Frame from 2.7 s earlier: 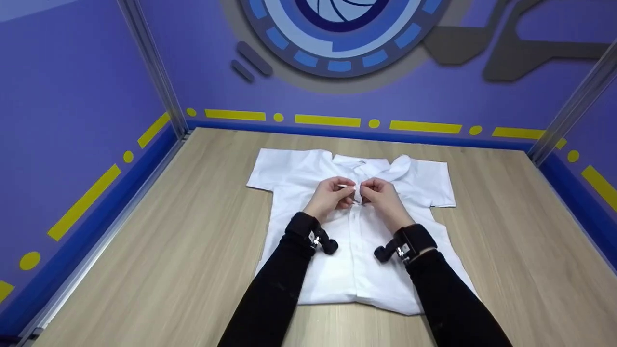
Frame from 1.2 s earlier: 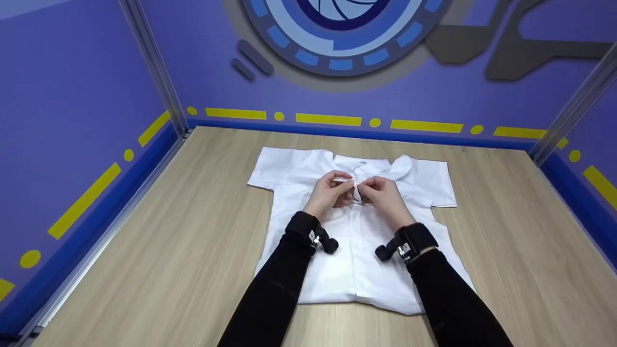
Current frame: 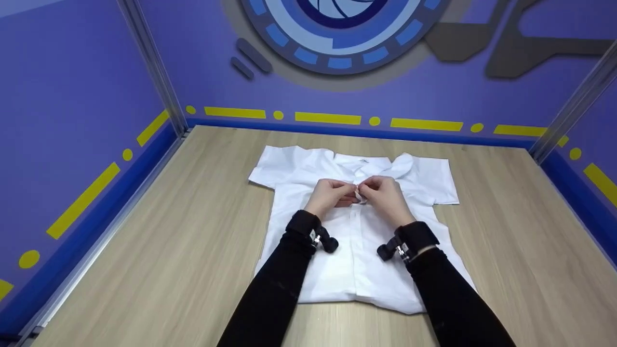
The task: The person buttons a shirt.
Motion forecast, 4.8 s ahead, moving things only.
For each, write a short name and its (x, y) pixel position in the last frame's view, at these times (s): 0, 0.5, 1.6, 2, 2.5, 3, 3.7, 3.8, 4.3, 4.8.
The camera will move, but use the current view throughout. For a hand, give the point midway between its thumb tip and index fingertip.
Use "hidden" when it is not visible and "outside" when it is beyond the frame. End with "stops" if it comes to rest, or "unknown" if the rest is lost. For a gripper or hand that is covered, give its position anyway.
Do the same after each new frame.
left hand: (360, 191) (360, 194) (358, 194) (358, 194) (359, 194) (359, 192) (355, 186) (355, 185) (340, 182) (339, 195)
right hand: (363, 191) (362, 194) (360, 194) (362, 194) (363, 194) (363, 192) (362, 188) (363, 187) (381, 185) (371, 188)

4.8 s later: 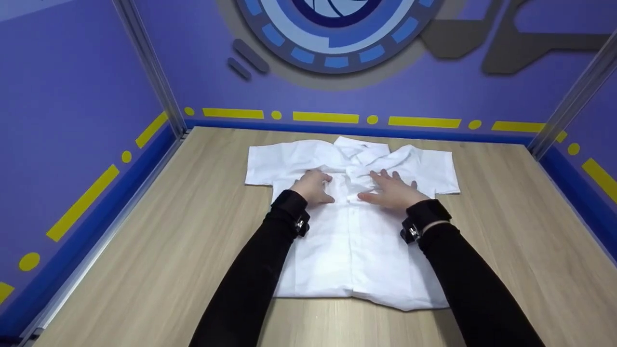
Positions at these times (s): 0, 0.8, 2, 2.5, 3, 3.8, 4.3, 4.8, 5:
left hand: (337, 193) (348, 202) (361, 202) (356, 203) (352, 195) (351, 200) (350, 191) stops

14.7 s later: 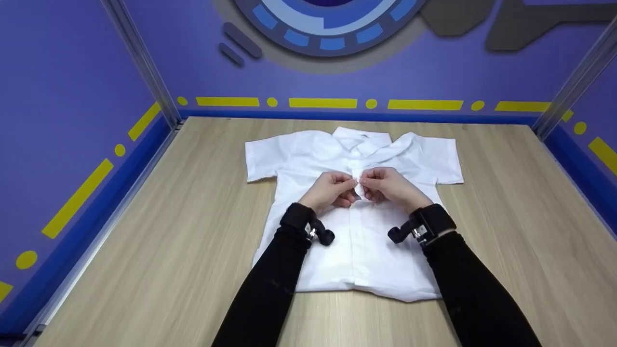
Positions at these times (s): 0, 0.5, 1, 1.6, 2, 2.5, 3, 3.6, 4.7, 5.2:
left hand: (361, 188) (356, 183) (354, 180) (357, 183) (358, 182) (359, 186) (359, 204) (358, 209) (363, 201) (362, 201)
right hand: (363, 187) (363, 181) (363, 193) (358, 208) (368, 204) (375, 207) (375, 207) (375, 207) (370, 201) (368, 201)

